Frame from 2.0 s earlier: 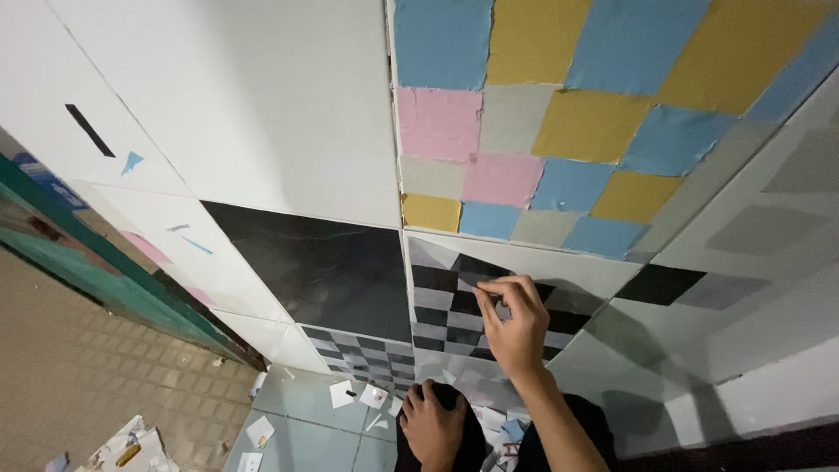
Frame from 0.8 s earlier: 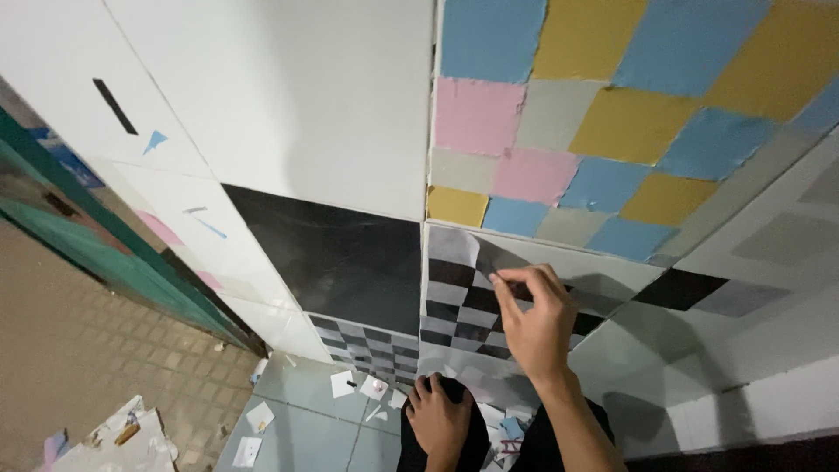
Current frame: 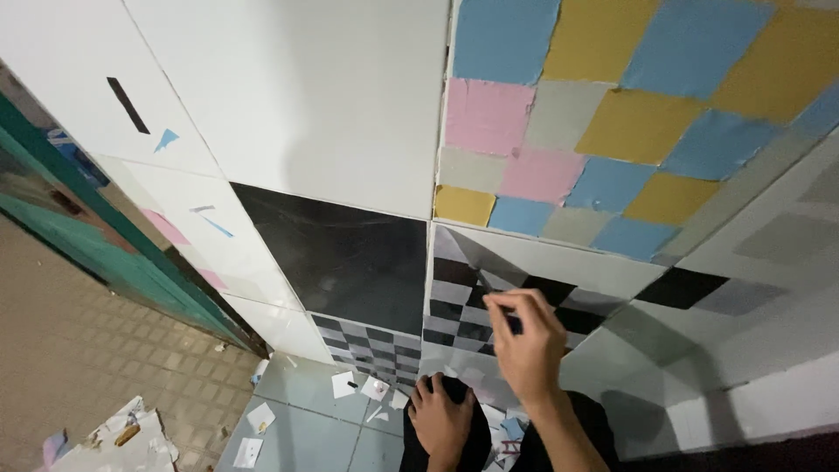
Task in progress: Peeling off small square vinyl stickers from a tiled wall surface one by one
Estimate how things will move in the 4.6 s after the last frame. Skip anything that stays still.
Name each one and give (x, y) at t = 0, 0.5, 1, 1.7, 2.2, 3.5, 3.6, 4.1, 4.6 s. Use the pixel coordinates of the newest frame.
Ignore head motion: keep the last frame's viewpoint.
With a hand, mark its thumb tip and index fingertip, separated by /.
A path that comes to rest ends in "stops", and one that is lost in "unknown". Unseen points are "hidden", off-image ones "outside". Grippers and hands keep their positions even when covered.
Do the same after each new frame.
black square vinyl sticker: (489, 282) (476, 295) (489, 284) (608, 319) (715, 377) (804, 330) (801, 328) (804, 324) (803, 320)
gray square vinyl sticker: (451, 246) (454, 267) (445, 265) (459, 247) stops
left hand: (471, 391)/(439, 376) (425, 282)/(431, 289) (457, 270)/(461, 284) (466, 254)/(475, 271) (717, 371)/(708, 373) (772, 315)/(761, 311) (769, 311)/(760, 310) (792, 304)/(765, 311) (783, 295)/(757, 313)
right hand: (489, 302)/(491, 301) (472, 316)/(482, 320) (482, 286)/(495, 262) (589, 310)/(614, 287) (716, 384)/(739, 341) (823, 330)/(818, 339) (818, 326)/(811, 334) (818, 323)/(813, 333) (822, 319)/(816, 325)

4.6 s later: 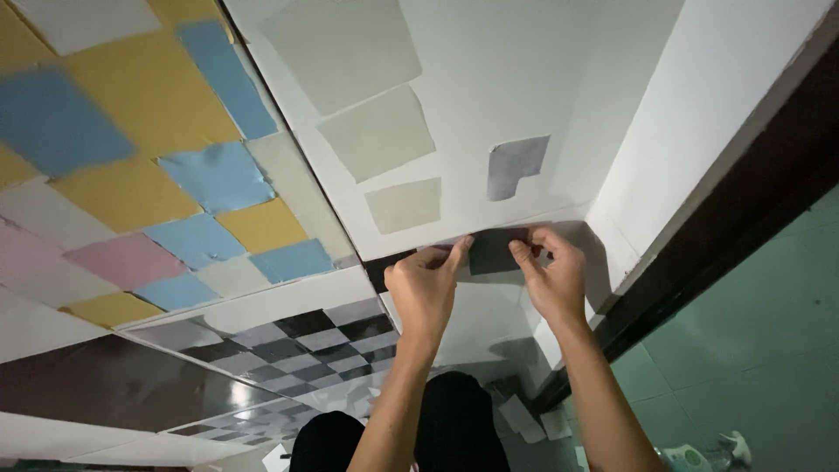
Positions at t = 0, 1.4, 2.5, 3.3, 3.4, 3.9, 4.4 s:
gray square vinyl sticker: (176, 334) (176, 334) (176, 334) (175, 335) (174, 335) (190, 366) (422, 361)
left hand: (463, 241)/(456, 264) (464, 243)/(454, 264) (466, 271)/(454, 271) (180, 328)/(175, 362) (172, 330)/(171, 363) (193, 395)/(198, 394) (433, 371)/(415, 361)
right hand: (514, 240)/(517, 246) (506, 228)/(526, 244) (536, 215)/(539, 234) (409, 395)/(415, 400) (413, 393)/(421, 396) (361, 432)/(365, 401) (441, 363)/(438, 349)

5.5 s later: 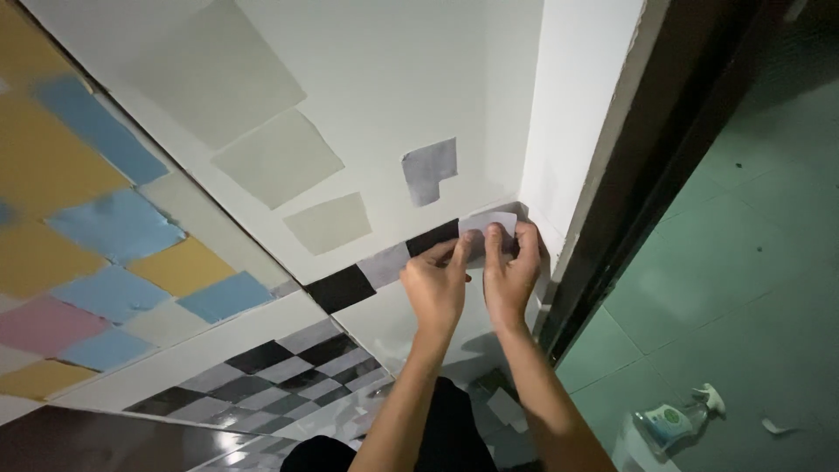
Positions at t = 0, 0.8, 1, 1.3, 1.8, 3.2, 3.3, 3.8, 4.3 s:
left hand: (471, 234)/(467, 241) (468, 230)/(469, 241) (464, 228)/(467, 243) (467, 228)/(468, 243) (465, 227)/(467, 243) (465, 228)/(466, 253) (468, 232)/(468, 253) (460, 257)/(453, 296) (403, 418)/(401, 415)
right hand: (496, 223)/(500, 229) (478, 218)/(507, 223) (476, 218)/(505, 223) (491, 223)/(511, 234) (488, 224)/(510, 235) (502, 216)/(509, 225) (504, 223)/(510, 226) (468, 248)/(473, 227) (468, 280)/(490, 247)

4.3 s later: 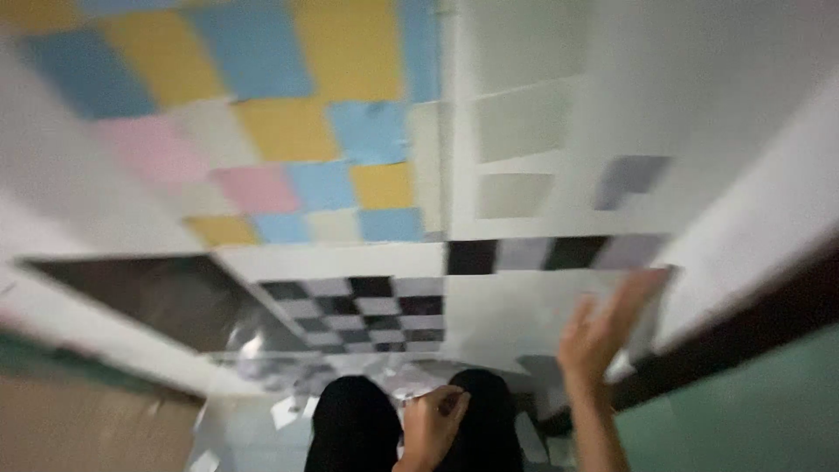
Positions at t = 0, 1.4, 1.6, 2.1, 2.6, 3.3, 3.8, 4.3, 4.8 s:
black square vinyl sticker: (283, 290) (283, 290) (282, 292) (283, 294) (287, 301) (290, 309) (284, 308) stops
left hand: (466, 396)/(463, 392) (279, 301)/(246, 283) (269, 297)/(247, 288) (261, 305)/(263, 307) (268, 324)/(274, 328) (267, 339)/(275, 343) (262, 334)/(257, 328) (319, 323)/(302, 313) (385, 322)/(370, 293)
right hand: (596, 298)/(633, 275) (445, 405)/(450, 399) (443, 405)/(449, 401) (444, 404)/(449, 402) (447, 407)/(450, 402) (449, 407)/(451, 402) (445, 408)/(447, 401) (443, 360)/(454, 337) (422, 300)/(423, 275)

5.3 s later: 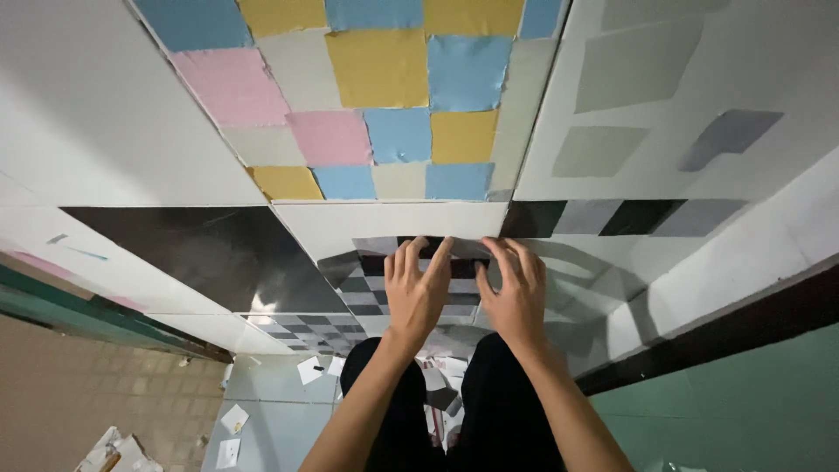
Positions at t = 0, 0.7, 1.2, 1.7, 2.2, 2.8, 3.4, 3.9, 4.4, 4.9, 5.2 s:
gray square vinyl sticker: (469, 248) (460, 246) (461, 248) (471, 249) (474, 249) (469, 249) (475, 249) (470, 262) (462, 304) (519, 264) (523, 255)
left hand: (444, 253)/(451, 238) (445, 245)/(446, 243) (446, 253)/(440, 245) (448, 251)/(443, 248) (450, 261)/(456, 263) (461, 261)/(441, 244) (458, 253)/(458, 253) (455, 278)/(465, 292) (448, 299)/(448, 302) (506, 256)/(498, 264) (508, 248)/(500, 249)
right hand: (479, 266)/(482, 240) (475, 259)/(467, 243) (470, 260)/(471, 244) (484, 280)/(493, 263) (488, 276)/(498, 254) (484, 271)/(490, 242) (488, 275)/(494, 246) (498, 276)/(492, 244) (476, 297)/(473, 293) (528, 264)/(543, 252) (546, 251)/(548, 254)

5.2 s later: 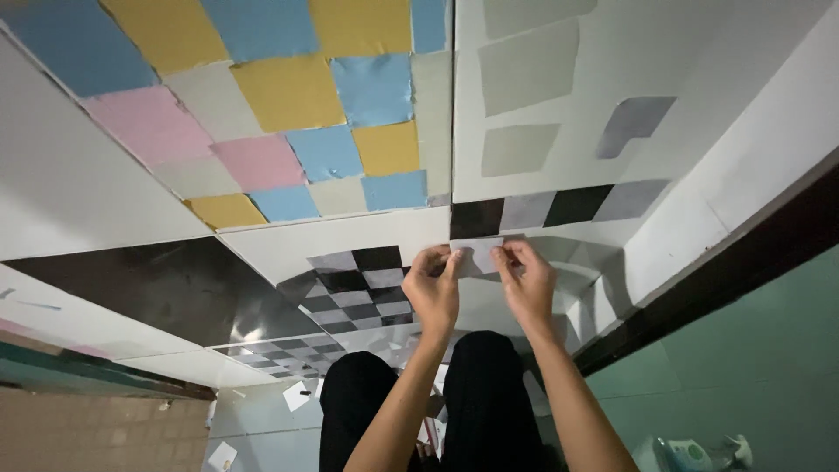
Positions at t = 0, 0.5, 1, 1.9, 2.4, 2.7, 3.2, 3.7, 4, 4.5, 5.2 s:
left hand: (460, 250)/(453, 252) (458, 246)/(455, 249) (459, 242)/(454, 247) (463, 234)/(453, 248) (453, 238)/(449, 253) (461, 254)/(452, 258) (457, 259)/(448, 268) (422, 283)/(415, 290) (366, 285)/(330, 271) (372, 268)/(334, 252) (372, 267)/(347, 260)
right hand: (496, 249)/(500, 251) (498, 238)/(500, 243) (497, 239)/(497, 243) (482, 232)/(498, 247) (499, 234)/(499, 251) (494, 239)/(495, 258) (488, 261)/(501, 276) (452, 248)/(472, 256) (418, 272)/(436, 281) (421, 292)/(425, 290) (408, 279)/(418, 263)

